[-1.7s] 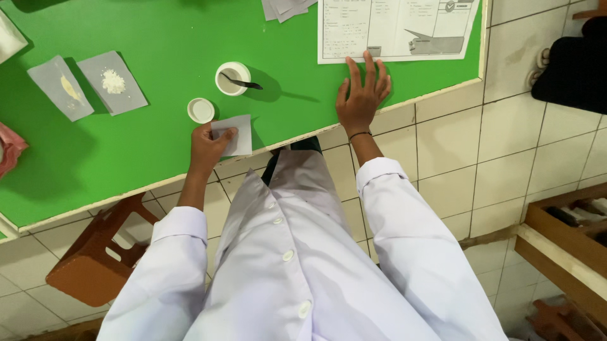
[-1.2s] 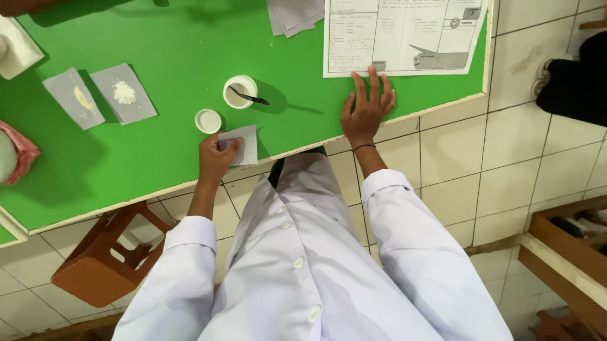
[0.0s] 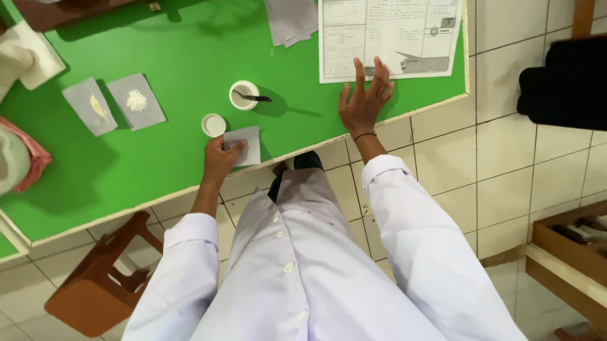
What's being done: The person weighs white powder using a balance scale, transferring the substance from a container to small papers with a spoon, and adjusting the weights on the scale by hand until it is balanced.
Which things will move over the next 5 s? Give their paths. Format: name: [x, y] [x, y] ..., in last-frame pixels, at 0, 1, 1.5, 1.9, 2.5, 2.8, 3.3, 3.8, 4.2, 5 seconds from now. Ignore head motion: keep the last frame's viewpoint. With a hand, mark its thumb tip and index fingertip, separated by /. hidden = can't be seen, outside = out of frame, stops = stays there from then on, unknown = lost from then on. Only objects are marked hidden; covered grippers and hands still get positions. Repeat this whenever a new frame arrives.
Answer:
right hand: [347, 86]/[358, 59] [349, 80]/[354, 64] [350, 76]/[360, 57] stops

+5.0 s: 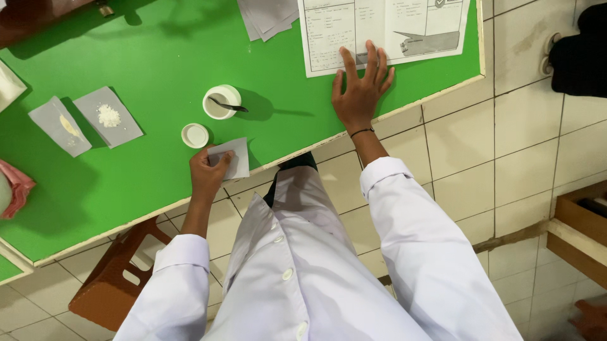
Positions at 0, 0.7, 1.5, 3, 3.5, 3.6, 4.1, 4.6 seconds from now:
right hand: [341, 70]/[343, 48] [341, 71]/[343, 49] [344, 80]/[336, 67] [348, 73]/[346, 55] stops

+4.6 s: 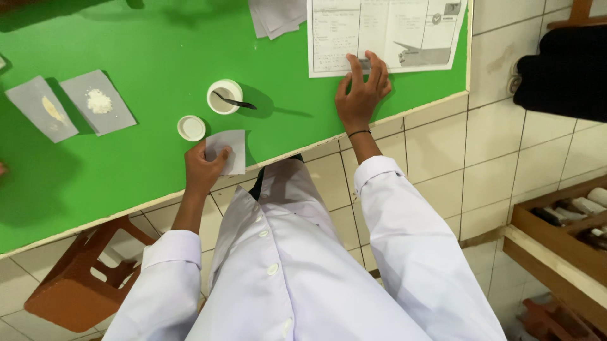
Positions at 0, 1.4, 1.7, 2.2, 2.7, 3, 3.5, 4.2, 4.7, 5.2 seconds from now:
grey weighing paper: [228, 152] [193, 122] [193, 119] [176, 124] [173, 120] [168, 120] [156, 126] stops
black spoon: [236, 102] [220, 105] [226, 106] [236, 103] [242, 103] [241, 104] [206, 121] [186, 132] [177, 139] [165, 147]
left hand: [230, 148]/[223, 152] [181, 119]/[182, 112] [181, 117]/[187, 112] [165, 119]/[175, 122] [158, 123]/[167, 121] [155, 124]/[166, 116] [143, 130]/[155, 126] [144, 126]/[160, 122] [148, 124]/[162, 120] [141, 123]/[155, 118]
right hand: [352, 76]/[349, 56] [227, 101]/[219, 101] [235, 101]/[230, 98] [248, 101]/[243, 96] [257, 104]/[254, 96] [260, 104]/[256, 98] [223, 121]/[221, 114] [206, 136]/[199, 128] [195, 146]/[188, 137] [184, 158]/[177, 148]

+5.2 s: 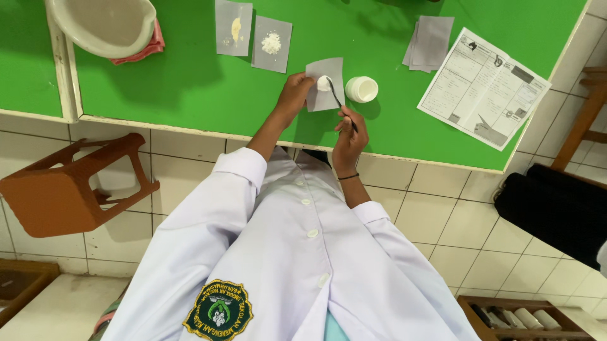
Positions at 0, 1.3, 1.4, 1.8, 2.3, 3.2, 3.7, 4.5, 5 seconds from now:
grey weighing paper: [324, 84] [328, 89] [328, 89] [329, 88] [329, 89] [326, 88] [324, 87] [349, 62] outside
black spoon: [340, 103] [377, 95] [377, 95] [378, 99] [384, 103] [357, 103] [368, 110] [377, 96] [377, 96]
left hand: [315, 78]/[321, 80] [316, 84]/[320, 83] [315, 84]/[319, 83] [316, 83]/[320, 81] [316, 85]/[319, 83] [315, 82]/[319, 83] [313, 83]/[319, 84] [336, 56]/[337, 56] outside
right hand: [349, 118]/[343, 108] [385, 97]/[381, 93] [383, 96]/[380, 92] [393, 102]/[383, 97] [400, 109]/[392, 103] [373, 109]/[363, 103] [380, 121]/[374, 111] [418, 79]/[411, 73] [422, 20]/[419, 18]

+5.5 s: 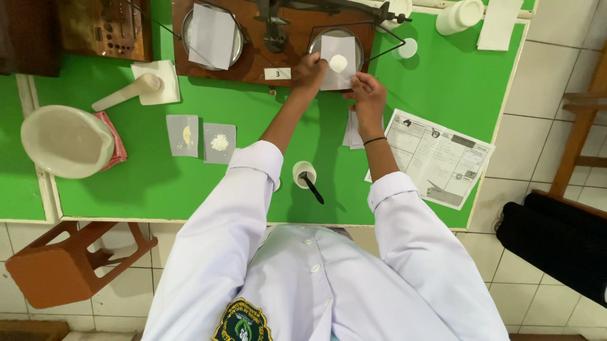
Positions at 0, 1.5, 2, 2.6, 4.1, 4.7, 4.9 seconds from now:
small translucent plastic pot: hidden outside outside outside outside [159, 167] [147, 178]
left hand: [322, 64]/[318, 70] outside outside outside outside [161, 184]/[163, 158] [150, 194]/[147, 168]
right hand: [352, 78]/[351, 76] [356, 197]/[357, 194] [319, 236]/[321, 230] [310, 238]/[311, 231] [305, 234]/[306, 231] [188, 193]/[193, 157] [188, 146]/[175, 135]

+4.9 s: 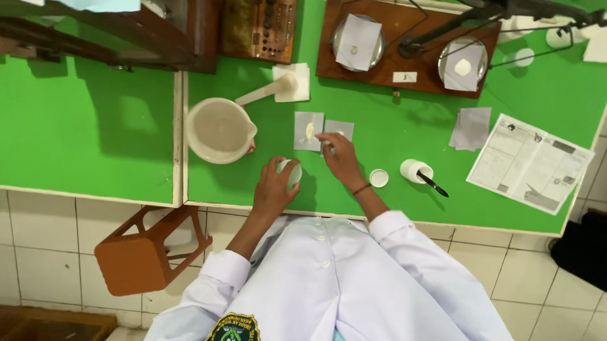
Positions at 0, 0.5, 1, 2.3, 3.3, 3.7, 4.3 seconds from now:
black spoon: [432, 184] [432, 184] [432, 184] [432, 184] [572, 92] [589, 76] [603, 82]
white powder jar: [415, 171] [415, 171] hidden [422, 171] [548, 85] [562, 69] [562, 69]
white jar lid: [378, 178] [378, 178] [378, 178] [378, 178] [378, 177] [377, 178] [408, 164]
small translucent plastic pot: [290, 172] [283, 178] [277, 26] hidden outside stops
tiny brass weight: hidden [275, 46] [368, 40] [363, 39] stops
left hand: [295, 186]/[297, 162] [282, 192]/[289, 172] [283, 44]/[284, 7] [344, 176]/[355, 163] [383, 186]/[389, 172] [382, 187]/[387, 170] [414, 172]/[418, 155]
right hand: [325, 145]/[317, 135] [276, 48]/[276, 46] [367, 40]/[368, 39] [401, 183]/[430, 164] [534, 87]/[564, 77] [582, 73]/[578, 67] [581, 87]/[582, 79]

